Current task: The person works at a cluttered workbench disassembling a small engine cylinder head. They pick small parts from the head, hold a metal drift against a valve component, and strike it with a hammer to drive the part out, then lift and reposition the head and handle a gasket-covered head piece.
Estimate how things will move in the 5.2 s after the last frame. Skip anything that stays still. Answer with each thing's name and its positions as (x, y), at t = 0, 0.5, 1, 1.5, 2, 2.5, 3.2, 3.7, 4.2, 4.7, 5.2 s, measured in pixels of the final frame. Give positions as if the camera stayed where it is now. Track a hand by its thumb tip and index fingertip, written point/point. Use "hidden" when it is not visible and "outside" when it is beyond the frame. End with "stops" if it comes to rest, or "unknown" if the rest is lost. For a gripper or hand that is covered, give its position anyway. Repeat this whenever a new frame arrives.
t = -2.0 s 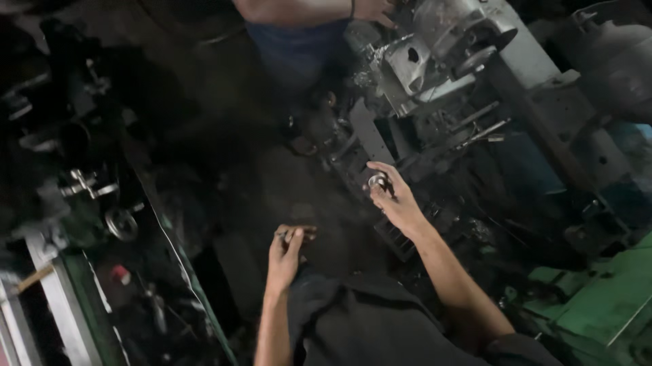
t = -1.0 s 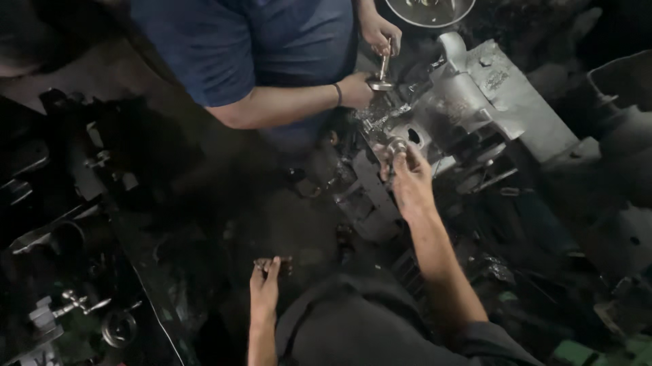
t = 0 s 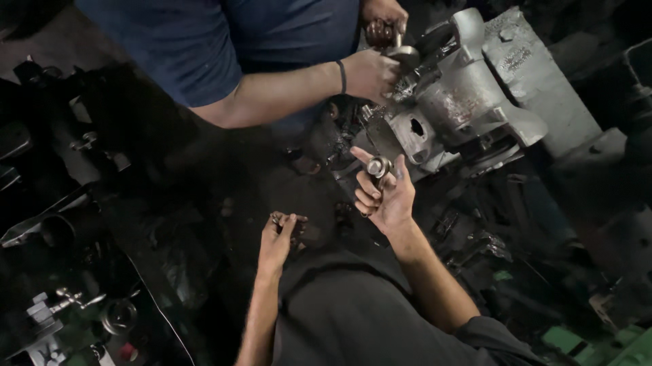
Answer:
metal connecting rod with round end: (379, 171) (362, 180) (312, 205) (185, 306) outside outside outside outside outside (171, 241) (258, 162)
slim metal valve guide: (279, 221) (282, 218) hidden hidden hidden hidden hidden (262, 328) outside (255, 349) (252, 291)
left hand: (292, 215)/(286, 224) (295, 213)/(293, 220) (325, 208)/(303, 209) (198, 294)/(174, 307) outside outside (186, 325)/(197, 315) (260, 328)/(257, 318) outside (255, 356)/(259, 341) (253, 296)/(257, 284)
right hand: (402, 155)/(353, 152) (362, 176)/(342, 162) (326, 208)/(309, 190) (284, 215)/(268, 209) (291, 220)/(280, 213) (288, 222)/(281, 216) (264, 251)/(254, 247) outside outside (157, 277)/(137, 261) (247, 181)/(241, 151)

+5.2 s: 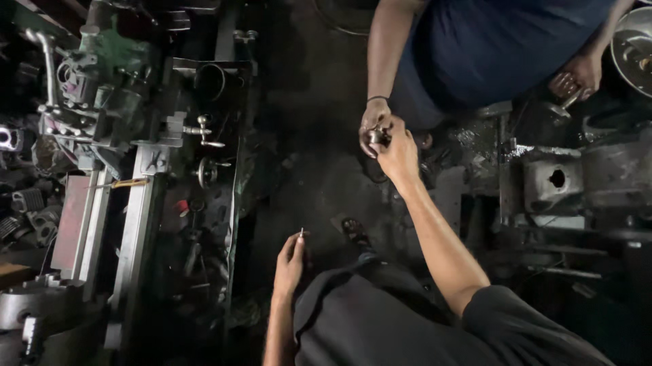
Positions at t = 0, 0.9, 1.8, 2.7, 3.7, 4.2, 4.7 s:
slim metal valve guide: (302, 235) outside outside hidden hidden hidden outside
left hand: (301, 239)/(308, 233) outside outside unknown
right hand: (372, 141)/(388, 114) outside outside outside outside outside outside

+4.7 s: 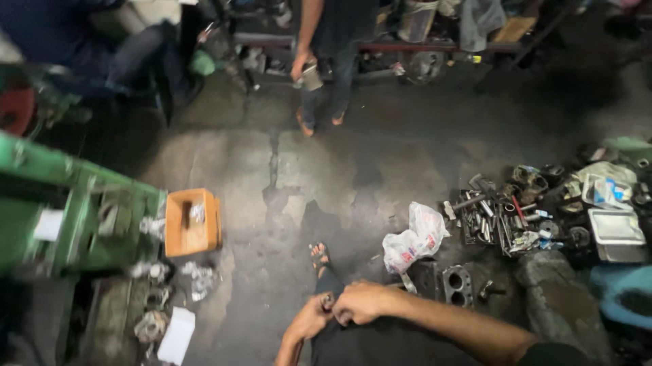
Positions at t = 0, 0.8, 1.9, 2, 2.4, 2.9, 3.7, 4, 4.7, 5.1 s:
slim metal valve guide: (328, 305) (386, 106) hidden hidden hidden (418, 6) outside outside outside outside
left hand: (342, 311)/(331, 309) (390, 105)/(387, 113) outside outside outside (420, 4)/(421, 10) outside outside outside outside
right hand: (348, 323)/(345, 324) (473, 110)/(469, 112) outside outside outside outside outside outside outside outside

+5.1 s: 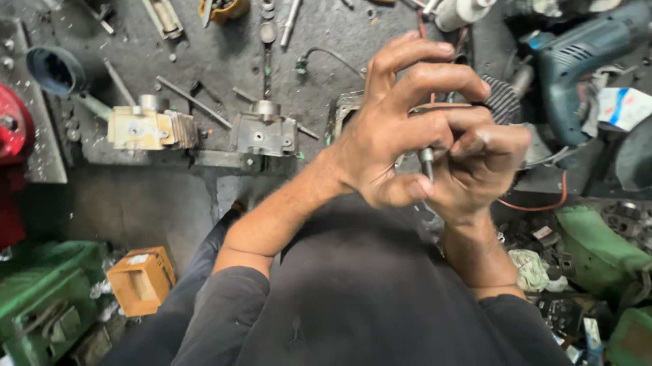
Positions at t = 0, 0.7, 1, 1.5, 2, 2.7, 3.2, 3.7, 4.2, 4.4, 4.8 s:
slim metal valve guide: (427, 163) (366, 127) (355, 163) (386, 152) (399, 169) (357, 127) hidden hidden hidden hidden hidden
short metal sleeve pin: (401, 106) (394, 13) (371, 28) (359, 28) stops
grey rag: (540, 150) (540, 150) (540, 150) (540, 150) (540, 150) (472, 130) (509, 99) stops
left hand: (428, 188)/(438, 143) (371, 138)/(361, 128) (330, 172)/(353, 153) (373, 164)/(378, 147) (397, 186)/(408, 169) (354, 140)/(360, 124) (362, 99)/(360, 99) (362, 105)/(361, 104) (357, 105)/(358, 106) (361, 101)/(359, 102) (349, 121)/(364, 109)
right hand: (424, 139)/(470, 141) (399, 16)/(392, 5) (379, 16)/(370, 6) (404, 142)/(390, 132) (401, 174)/(393, 175) (500, 142)/(504, 136) (497, 145)/(505, 132) (470, 158)/(471, 151) (462, 151)/(457, 143) (451, 151)/(445, 143) (441, 149)/(433, 141)

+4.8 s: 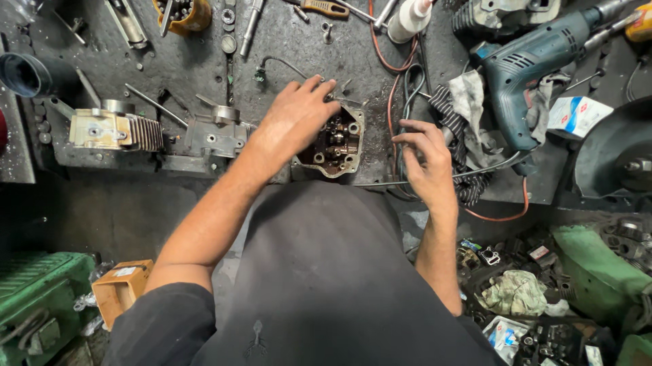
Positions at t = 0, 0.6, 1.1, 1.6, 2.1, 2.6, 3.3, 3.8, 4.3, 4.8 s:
steel drift punch: (252, 27) (252, 27) (252, 27) (252, 27) (252, 27) (252, 27) outside outside (206, 28) (298, 120)
left hand: (317, 118)/(333, 108) (326, 131)/(332, 123) (332, 135)/(329, 128) (333, 134)/(332, 127) (328, 133)/(334, 126) (331, 136)/(333, 128) outside (248, 18)/(241, 18) (171, 68)/(194, 75) (262, 137)/(279, 135)
right hand: (406, 147)/(398, 139) (384, 140)/(374, 132) (381, 141)/(371, 132) (381, 135)/(372, 126) (374, 130)/(372, 102) (375, 127)/(377, 97) (371, 124)/(374, 96) (430, 146)/(428, 131) (437, 124)/(446, 98) (438, 121)/(461, 96)

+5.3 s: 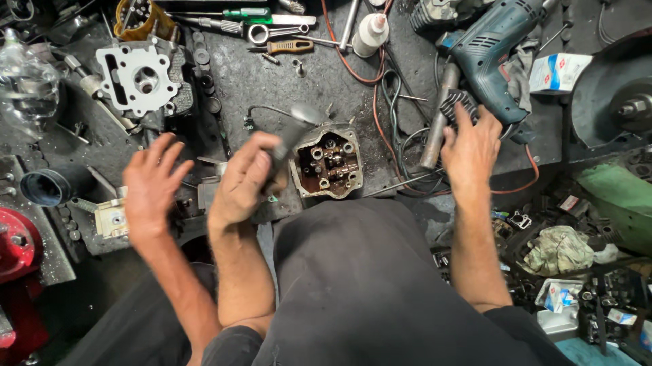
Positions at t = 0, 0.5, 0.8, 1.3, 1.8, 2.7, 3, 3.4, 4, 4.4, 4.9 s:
dark striped cloth: (461, 106) (464, 132) stops
steel drift punch: (288, 140) (239, 136) (269, 130) (325, 125) (327, 125) (334, 123) stops
blue-headed hammer: (440, 115) (437, 110) (439, 103) (441, 103) (441, 103) (424, 137) (432, 174) (383, 210) (371, 209) (372, 207) (364, 207)
left hand: (267, 156)/(287, 151) (230, 161)/(257, 144) (293, 146)/(297, 125) (332, 135)/(337, 119) (333, 135)/(337, 120) (334, 131)/(338, 119) (334, 130)/(340, 120) (332, 129)/(339, 121) (331, 130)/(331, 118) stops
right hand: (449, 130)/(461, 106) (429, 109)/(462, 87) (427, 86)/(466, 64) (422, 92)/(467, 66) (421, 92)/(467, 67) (424, 130)/(437, 106) (454, 148)/(434, 129) (386, 145)/(369, 141) (370, 143)/(358, 131) (369, 137)/(356, 124) (365, 141)/(357, 130)

